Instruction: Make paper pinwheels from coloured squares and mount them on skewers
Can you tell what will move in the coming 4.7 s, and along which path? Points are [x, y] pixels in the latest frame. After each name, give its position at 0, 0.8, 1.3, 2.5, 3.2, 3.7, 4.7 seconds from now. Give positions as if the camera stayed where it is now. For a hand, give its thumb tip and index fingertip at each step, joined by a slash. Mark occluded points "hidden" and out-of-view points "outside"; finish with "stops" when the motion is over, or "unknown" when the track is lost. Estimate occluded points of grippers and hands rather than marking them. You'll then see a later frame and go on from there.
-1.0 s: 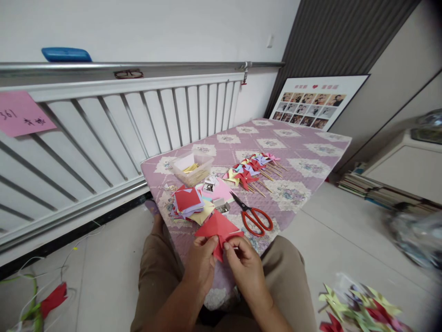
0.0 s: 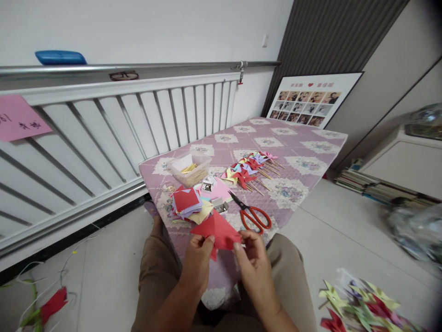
red paper pinwheel: [216, 233] [224, 248] [226, 241] [226, 236] [219, 232] [216, 233] [223, 236]
left hand: [214, 235]/[213, 241] [217, 250]/[217, 255] [218, 241]/[219, 238] [224, 237]/[223, 238] [217, 229]/[216, 226] [215, 229]/[214, 226] [223, 238]/[222, 239]
right hand: [236, 239]/[238, 233] [221, 251]/[219, 247] [224, 242]/[222, 242] [225, 237]/[223, 233] [230, 238]/[229, 234] [225, 255]/[221, 241] [228, 243]/[229, 254]

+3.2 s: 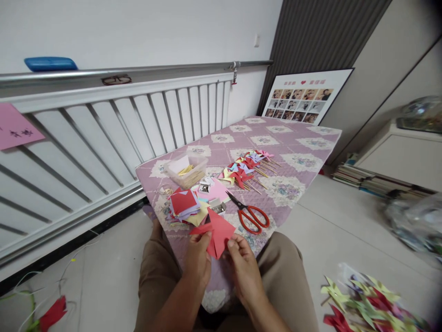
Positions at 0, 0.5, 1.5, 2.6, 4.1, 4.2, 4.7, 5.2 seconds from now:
red paper pinwheel: [215, 233] [213, 234] [220, 237] [214, 238] [218, 252] [219, 251] [222, 252] [222, 249]
left hand: [214, 231]/[212, 227] [211, 231]/[210, 228] [220, 239]/[218, 240] [210, 237]/[210, 240] [212, 250]/[213, 254] [213, 250]/[214, 253] [216, 250]/[217, 253] [217, 251]/[217, 254]
right hand: [227, 239]/[226, 235] [223, 257]/[218, 243] [225, 244]/[227, 255] [237, 244]/[235, 247] [231, 257]/[229, 262] [231, 254]/[230, 261] [226, 249]/[232, 261] [226, 246]/[232, 257]

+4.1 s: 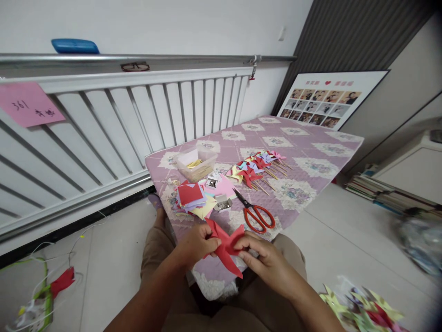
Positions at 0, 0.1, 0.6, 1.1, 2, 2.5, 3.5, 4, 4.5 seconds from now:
red paper pinwheel: [224, 244] [225, 244] [228, 245] [228, 243] [229, 243] [229, 243] [229, 244] [218, 237] [210, 231]
left hand: [218, 242]/[219, 246] [219, 242]/[220, 246] [222, 243]/[222, 246] [223, 244]/[222, 247] [224, 244]/[225, 249] [224, 244]/[227, 247] [228, 245]/[233, 247] [216, 234]/[214, 239] [208, 228]/[206, 233]
right hand: [238, 251]/[235, 256] [238, 248]/[237, 255] [233, 243]/[238, 255] [233, 241]/[238, 252] [233, 241]/[238, 248] [231, 241]/[234, 215] [230, 243]/[234, 213] [244, 221]/[243, 213] [234, 208]/[231, 212]

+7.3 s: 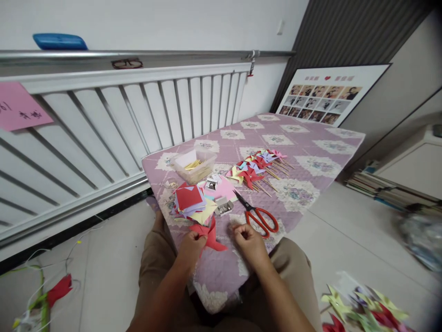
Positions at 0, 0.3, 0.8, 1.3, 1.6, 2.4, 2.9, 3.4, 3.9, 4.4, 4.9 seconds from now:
red paper pinwheel: [209, 237] [210, 237] [219, 242] [221, 238] [221, 238] [223, 239] [225, 244] [226, 248] [230, 254] stops
small metal pin: [234, 231] [230, 239] [229, 247] [225, 250] [226, 251] [227, 253] hidden hidden hidden hidden hidden
left hand: [205, 236]/[204, 243] [207, 238]/[206, 244] [215, 243]/[212, 251] [219, 247]/[219, 254] [221, 249]/[219, 258] [222, 251]/[222, 260] [221, 253]/[223, 262] [218, 253]/[225, 256] [219, 257]/[225, 255] [217, 257]/[223, 254] [218, 256]/[222, 253]
right hand: [235, 231]/[236, 235] [231, 236]/[233, 242] [230, 246]/[231, 252] [230, 250]/[226, 255] [231, 252]/[227, 258] [231, 253]/[228, 259] [229, 252]/[237, 255] [227, 254]/[225, 251] [228, 257]/[223, 253] stops

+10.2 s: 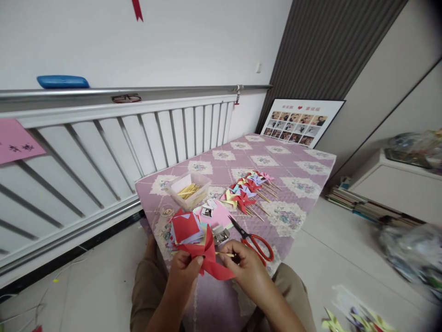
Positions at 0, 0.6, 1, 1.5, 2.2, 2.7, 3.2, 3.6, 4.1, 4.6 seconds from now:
wooden skewer: [227, 255] [226, 251] [227, 249] [225, 257] [219, 268] [215, 269] stops
right hand: [221, 253]/[224, 260] [223, 249]/[225, 255] [221, 248]/[227, 258] [222, 250]/[223, 260] [214, 259]/[218, 272] [210, 264]/[216, 275] [209, 267]/[215, 275] [209, 268]/[215, 278] stops

